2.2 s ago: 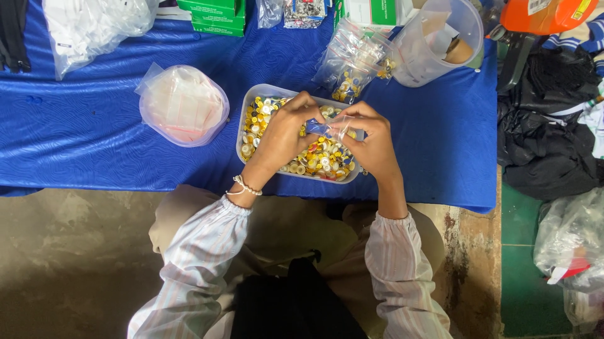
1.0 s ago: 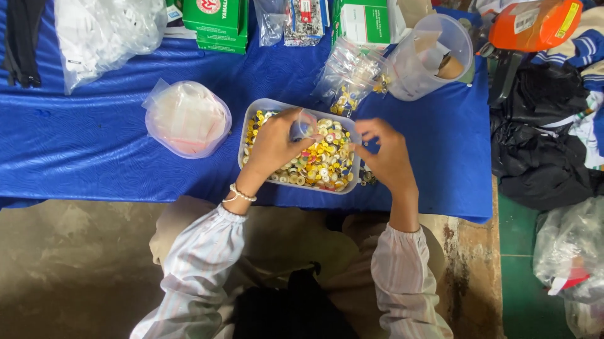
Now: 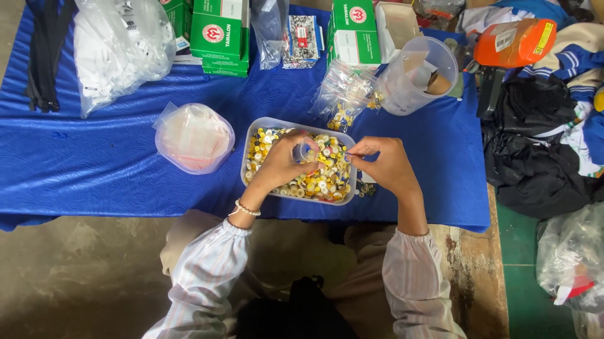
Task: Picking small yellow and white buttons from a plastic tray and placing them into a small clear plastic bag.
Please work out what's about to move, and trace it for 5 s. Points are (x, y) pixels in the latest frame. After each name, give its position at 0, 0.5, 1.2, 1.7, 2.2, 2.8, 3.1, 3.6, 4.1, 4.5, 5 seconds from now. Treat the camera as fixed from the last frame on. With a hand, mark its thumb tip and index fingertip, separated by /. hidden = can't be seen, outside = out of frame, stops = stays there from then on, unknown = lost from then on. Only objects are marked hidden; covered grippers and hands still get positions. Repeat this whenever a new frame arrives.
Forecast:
small clear zip bag: (305, 153) (306, 149) (306, 149) (291, 138) (294, 140) (310, 154) (305, 151) (274, 133) (258, 133) (264, 133) (283, 147)
small blue button: (347, 156) (343, 146) (332, 140) hidden hidden hidden hidden hidden hidden hidden hidden
small yellow button: hidden hidden hidden hidden (345, 158) (325, 149) (332, 144) hidden hidden hidden hidden
small blue button: hidden hidden hidden hidden hidden hidden hidden hidden (291, 148) (303, 151) (308, 143)
left hand: (319, 168)/(318, 149) (322, 165)/(317, 149) (322, 160)/(319, 145) (314, 149)/(305, 135) (315, 151)/(309, 136) (325, 169)/(319, 148) (322, 164)/(319, 146) (295, 143)/(288, 129) (279, 140)/(272, 130) (282, 145)/(274, 132) (287, 158)/(282, 142)
right hand: (349, 159)/(346, 153) (352, 149)/(343, 144) (334, 143)/(332, 132) (341, 177)/(337, 175) (341, 164)/(341, 160) (320, 153)/(314, 141) (328, 150)/(325, 139) (293, 178)/(293, 171) (293, 153)/(291, 151) (304, 154)/(300, 153) (306, 150)/(308, 145)

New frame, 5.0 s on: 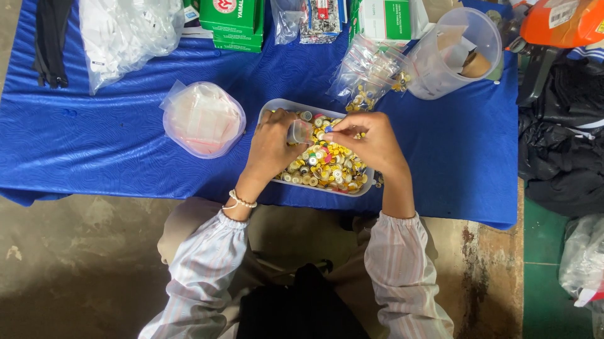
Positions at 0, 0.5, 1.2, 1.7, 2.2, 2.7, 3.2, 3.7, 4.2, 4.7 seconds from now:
small clear zip bag: (300, 132) (296, 127) (289, 119) (288, 119) (290, 118) (293, 121) (303, 129) (298, 124) (292, 121) (291, 122)
left hand: (303, 144)/(299, 126) (310, 138)/(305, 120) (303, 132)/(297, 116) (304, 131)/(299, 118) (309, 129)/(299, 118) (305, 132)/(298, 115) (308, 145)/(302, 121) (303, 141)/(297, 116) (299, 137)/(293, 116) (299, 136)/(292, 115)
right hand: (324, 137)/(327, 132) (333, 149)/(336, 141) (309, 159)/(303, 153) (319, 144)/(316, 144) (311, 159)/(309, 156) (321, 139)/(316, 133) (321, 133)/(319, 123) (320, 144)/(318, 129) (323, 163)/(318, 165) (320, 164)/(319, 167)

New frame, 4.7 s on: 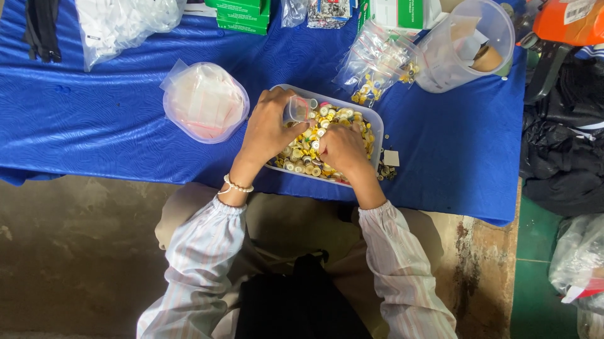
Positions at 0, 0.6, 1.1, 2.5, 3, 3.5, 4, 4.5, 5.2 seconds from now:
small clear zip bag: (298, 109) (304, 110) (312, 118) (282, 97) (285, 99) (286, 99) (289, 99) (289, 100) (293, 103)
left hand: (306, 124)/(300, 103) (310, 126)/(306, 103) (318, 134)/(314, 110) (304, 109)/(292, 94) (304, 111)/(294, 96) (309, 110)/(294, 96) (310, 112)/(297, 98) (305, 114)/(296, 95) (295, 115)/(287, 95)
right hand: (324, 155)/(322, 158) (348, 134)/(342, 123) (318, 119)/(325, 107) (346, 150)/(352, 140) (325, 130)/(319, 120) (336, 155)/(334, 151) (318, 142)/(316, 136) (303, 129)/(304, 128) (321, 105)/(321, 99)

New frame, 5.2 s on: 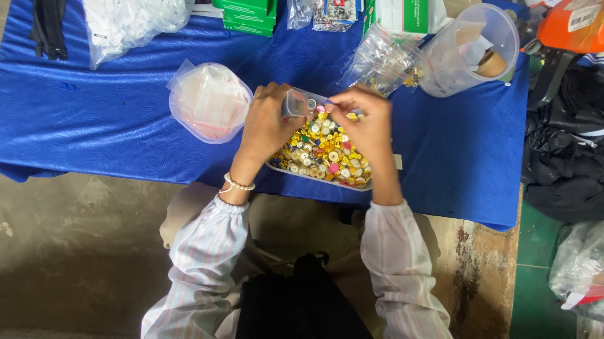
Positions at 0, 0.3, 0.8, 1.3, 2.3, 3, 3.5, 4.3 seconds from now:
small clear zip bag: (299, 104) (305, 113) (303, 107) (312, 104) (361, 113) (369, 63) (371, 64) hidden
small clear plastic bag: hidden hidden hidden hidden hidden hidden (201, 92) (316, 120)
left hand: (300, 116)/(294, 96) (310, 129)/(305, 103) (315, 122)/(305, 98) (324, 133)/(322, 89) (358, 134)/(363, 110) (237, 71)/(234, 56) (188, 96)/(180, 95) (299, 94)/(303, 88)
right hand: (327, 107)/(328, 101) (316, 121)/(310, 96) (318, 141)/(318, 137) (357, 133)/(354, 128) (368, 91)/(372, 87) (360, 69)/(360, 64) (356, 66)/(363, 56) (349, 131)/(347, 120)

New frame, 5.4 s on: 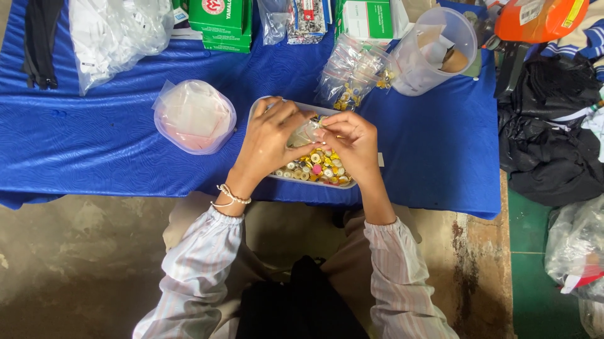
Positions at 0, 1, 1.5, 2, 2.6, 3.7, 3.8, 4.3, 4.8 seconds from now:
small clear plastic bag: (306, 134) (312, 132) (314, 136) (313, 128) (310, 133) (263, 113) (276, 119) (281, 122) (284, 124)
left hand: (317, 144)/(314, 118) (316, 132)/(310, 127) (315, 134)/(309, 135) (284, 126)/(292, 97) (317, 154)/(316, 114) (275, 126)/(273, 91) (280, 134)/(281, 106) (286, 140)/(291, 105) (288, 142)/(290, 110)
right hand: (320, 133)/(322, 120) (326, 129)/(337, 128) (319, 138)/(316, 128) (335, 130)/(336, 123) (312, 131)/(320, 130) (291, 135)/(287, 134) (304, 118)/(304, 112) (321, 144)/(319, 140) (327, 128)/(323, 123)

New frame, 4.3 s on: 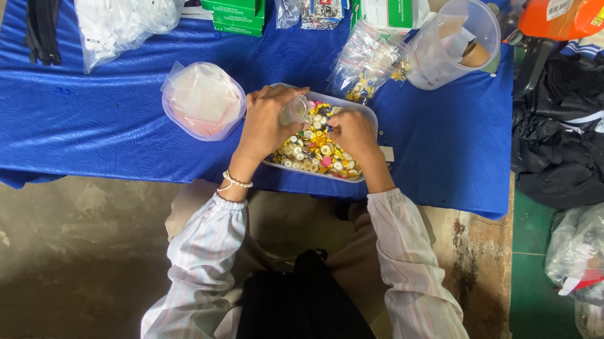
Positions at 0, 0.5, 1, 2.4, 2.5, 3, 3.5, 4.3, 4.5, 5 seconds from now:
small clear plastic bag: (294, 109) (298, 112) (302, 116) (295, 107) (296, 108) (297, 110) (301, 112) (304, 115) (303, 114) (312, 123)
small blue button: hidden hidden hidden (349, 117) (349, 118) (342, 121) (352, 113) (350, 114) (354, 116) (326, 119)
left hand: (299, 129)/(307, 93) (301, 131)/(305, 98) (302, 134)/(307, 104) (297, 124)/(301, 93) (299, 124)/(302, 96) (298, 127)/(305, 95) (302, 131)/(305, 101) (306, 133)/(312, 102) (305, 132)/(310, 102) (311, 139)/(317, 109)
right hand: (332, 135)/(330, 130) (339, 118)/(336, 113) (332, 114)/(326, 109) (352, 123)/(351, 116) (352, 122)/(351, 116) (342, 125)/(341, 118) (352, 114)/(351, 111) (353, 119)/(352, 116) (353, 119)/(353, 118) (334, 121)/(332, 117)

